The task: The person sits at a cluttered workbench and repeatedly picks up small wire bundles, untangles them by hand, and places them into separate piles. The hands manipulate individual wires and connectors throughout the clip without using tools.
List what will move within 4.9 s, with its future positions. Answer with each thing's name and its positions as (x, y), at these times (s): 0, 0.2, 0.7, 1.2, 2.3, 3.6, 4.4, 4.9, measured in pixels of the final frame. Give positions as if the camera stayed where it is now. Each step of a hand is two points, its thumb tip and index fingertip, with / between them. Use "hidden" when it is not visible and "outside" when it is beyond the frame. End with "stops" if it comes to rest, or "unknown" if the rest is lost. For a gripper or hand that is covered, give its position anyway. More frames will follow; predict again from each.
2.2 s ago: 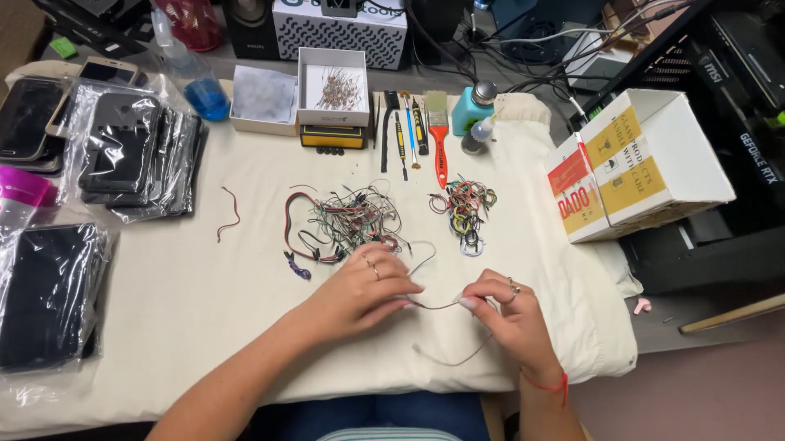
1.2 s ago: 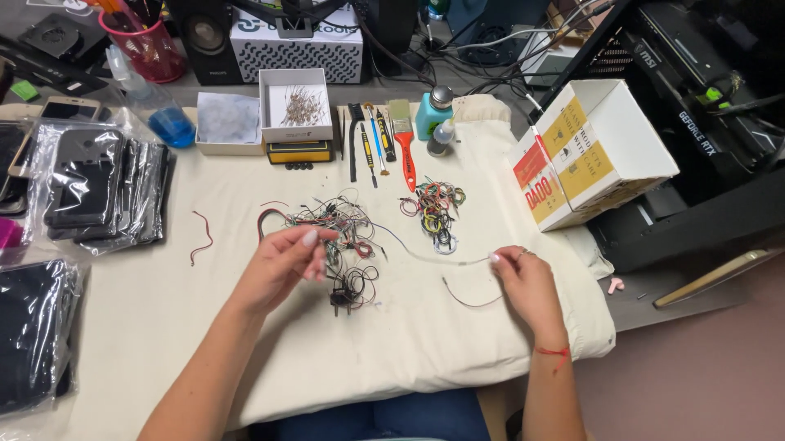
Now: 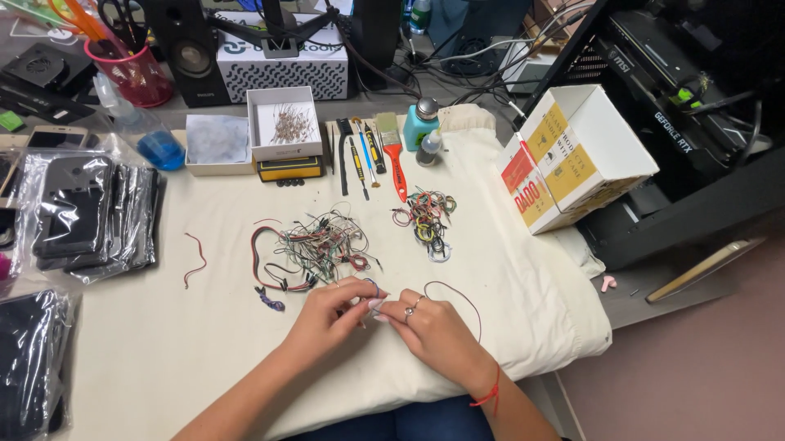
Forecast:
blue and red thin wire: (378, 298) (379, 298) (392, 298) (394, 302) (379, 292) (384, 305) (378, 292) (381, 294)
left hand: (370, 303)/(383, 298) (367, 302)/(379, 297) (380, 306)/(394, 302) (383, 301)/(389, 306) (374, 288)/(378, 291) (375, 312)/(384, 317) (372, 295)/(379, 291) (374, 301)/(380, 309)
right hand: (385, 320)/(379, 313) (393, 311)/(389, 307) (410, 293)/(407, 293) (413, 293)/(412, 294) (384, 309)/(380, 303) (397, 303)/(389, 300) (367, 324)/(366, 322) (393, 279)/(387, 281)

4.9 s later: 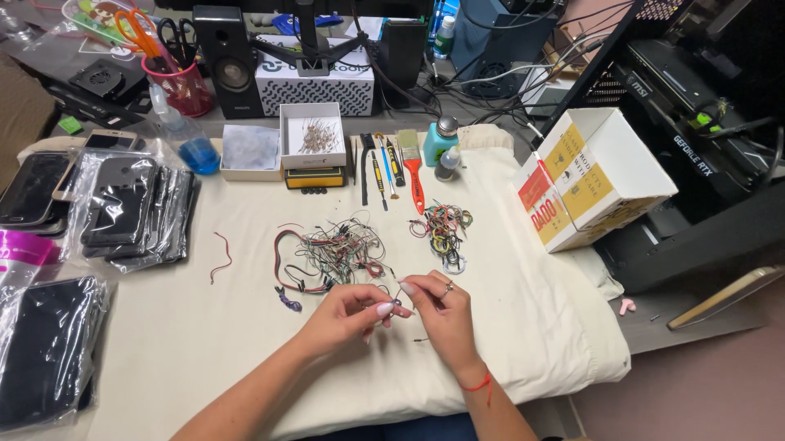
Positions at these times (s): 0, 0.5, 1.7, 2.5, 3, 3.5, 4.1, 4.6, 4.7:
blue and red thin wire: (396, 300) (387, 292) (404, 316) (399, 320) (396, 305) (394, 299) (386, 288) stops
left hand: (389, 306)/(394, 314) (376, 296)/(386, 302) (393, 319)/(407, 317) (392, 333)/(407, 326) (386, 313)/(397, 311) (386, 299)/(397, 302) (377, 288)/(388, 282) (372, 285)/(381, 281) (369, 285)/(375, 280)
right hand: (408, 286)/(402, 288) (417, 271)/(405, 276) (421, 320)/(415, 321) (423, 317)/(411, 308) (432, 316)/(418, 311) (424, 287)/(421, 287) (397, 283)/(397, 277) (389, 290)/(398, 286) (390, 284)/(399, 280)

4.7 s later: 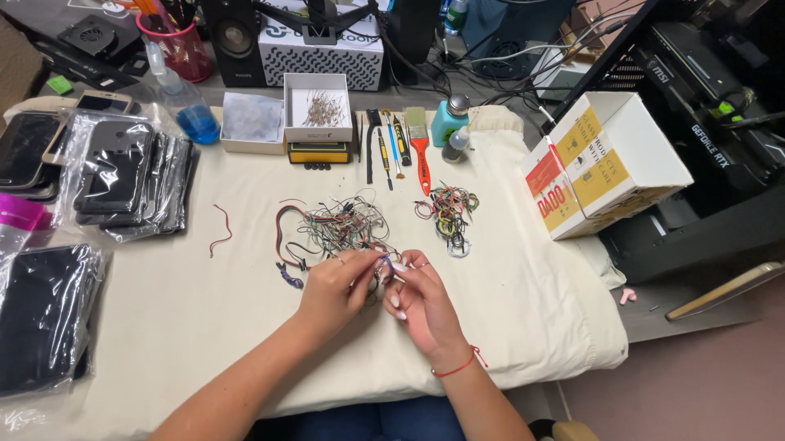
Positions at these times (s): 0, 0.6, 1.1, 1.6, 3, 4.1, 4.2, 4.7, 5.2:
blue and red thin wire: (385, 266) (373, 255) (378, 259) (387, 261) (382, 258) (422, 243) (455, 230) (473, 222) (473, 222)
left hand: (374, 264)/(381, 259) (361, 252)/(369, 247) (367, 251)/(373, 248) (376, 261)/(381, 250) (374, 255)/(374, 245) (358, 239)/(354, 220) (332, 221)/(336, 217) (243, 185)/(258, 182) (275, 201)/(275, 198)
right hand: (395, 264)/(404, 261) (381, 294)/(391, 259) (394, 284)/(391, 268) (395, 267)/(387, 252) (377, 269)/(382, 265) (432, 252)/(432, 248) (463, 229)/(460, 229) (491, 219)/(489, 206) (382, 281)/(372, 271)

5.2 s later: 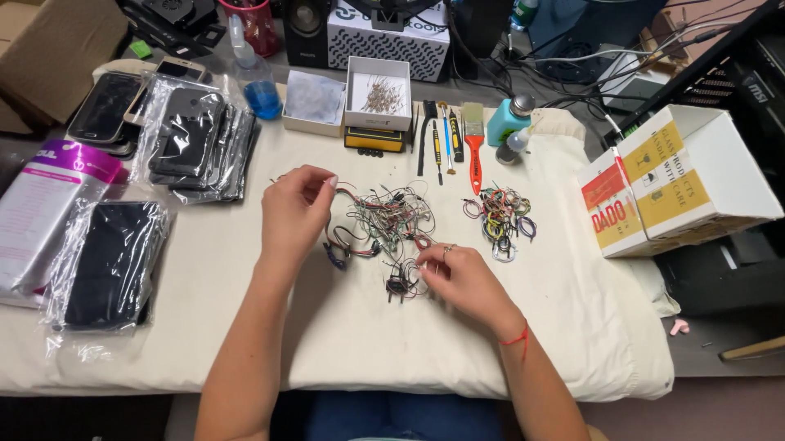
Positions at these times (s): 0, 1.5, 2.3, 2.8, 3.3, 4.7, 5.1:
red and black thin wire: hidden (423, 227) (380, 208) (305, 157) (426, 241) (437, 284) (448, 294)
left hand: (333, 182)/(333, 179) (402, 229)/(410, 217) (333, 209)/(355, 198) (308, 180)/(323, 163) (411, 253)/(427, 248) (435, 273)/(453, 264) (434, 293)/(456, 293)
right hand: (426, 274)/(417, 262) (444, 220)/(453, 223) (423, 233)/(423, 231) (425, 231)/(422, 227) (428, 240)/(443, 210) (439, 295)/(439, 295) (451, 294)/(455, 288)

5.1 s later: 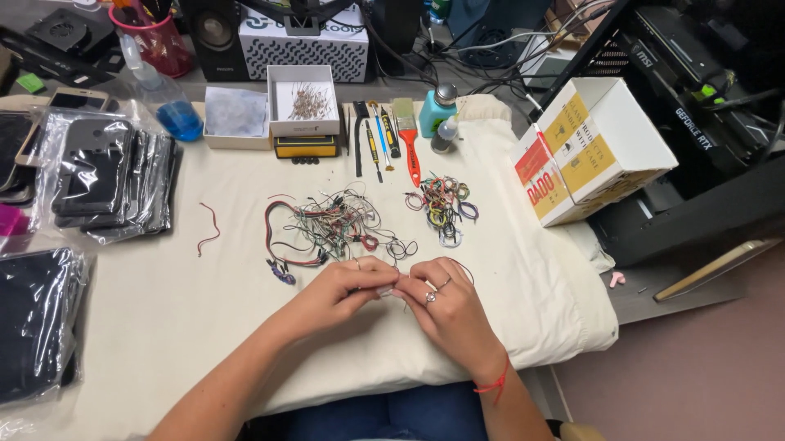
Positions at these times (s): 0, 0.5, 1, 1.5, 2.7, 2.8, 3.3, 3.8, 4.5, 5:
red and black thin wire: (395, 289) (392, 279) (382, 275) (375, 272) (382, 270) (382, 257) (382, 249) (388, 251) (393, 274) (389, 271)
left hand: (382, 291)/(403, 288) (374, 287)/(392, 285) (371, 279)/(384, 280) (368, 272)/(386, 250) (363, 276)/(371, 291) (355, 267)/(365, 281) (353, 258)/(367, 262) (361, 267)/(382, 262) (371, 276)/(390, 280) (373, 274)/(386, 291)
right hand: (397, 289)/(399, 283) (389, 286)/(392, 279) (390, 261)/(388, 263) (382, 293)/(374, 286) (403, 270)/(391, 267) (413, 262)/(402, 258) (403, 266)/(397, 262) (410, 257)/(401, 234) (410, 284)/(402, 276) (405, 274)/(400, 269)

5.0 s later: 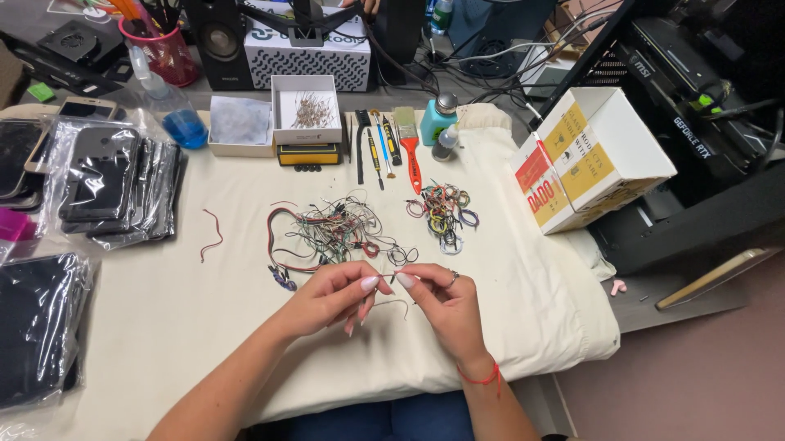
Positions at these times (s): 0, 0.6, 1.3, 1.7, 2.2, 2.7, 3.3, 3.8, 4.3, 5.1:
red and black thin wire: (389, 277) (391, 278) (385, 254) (381, 258) (372, 271) (377, 273) (375, 273) (368, 272) (368, 265) (383, 261)
left hand: (373, 280)/(386, 297) (377, 294)/(388, 305) (365, 274)/(372, 274) (365, 284)/(373, 292) (365, 281)/(373, 287) (366, 278)/(375, 283) (364, 272)/(370, 289) (355, 266)/(367, 273) (351, 268)/(367, 266) (354, 269)/(373, 253)
right hand: (405, 280)/(399, 275) (407, 267)/(401, 264) (410, 257)/(411, 254) (400, 258)/(397, 252) (378, 276)/(387, 258) (367, 290)/(373, 268) (378, 276)/(394, 264) (379, 273)/(391, 251) (366, 273)/(370, 265) (372, 262)/(370, 257)

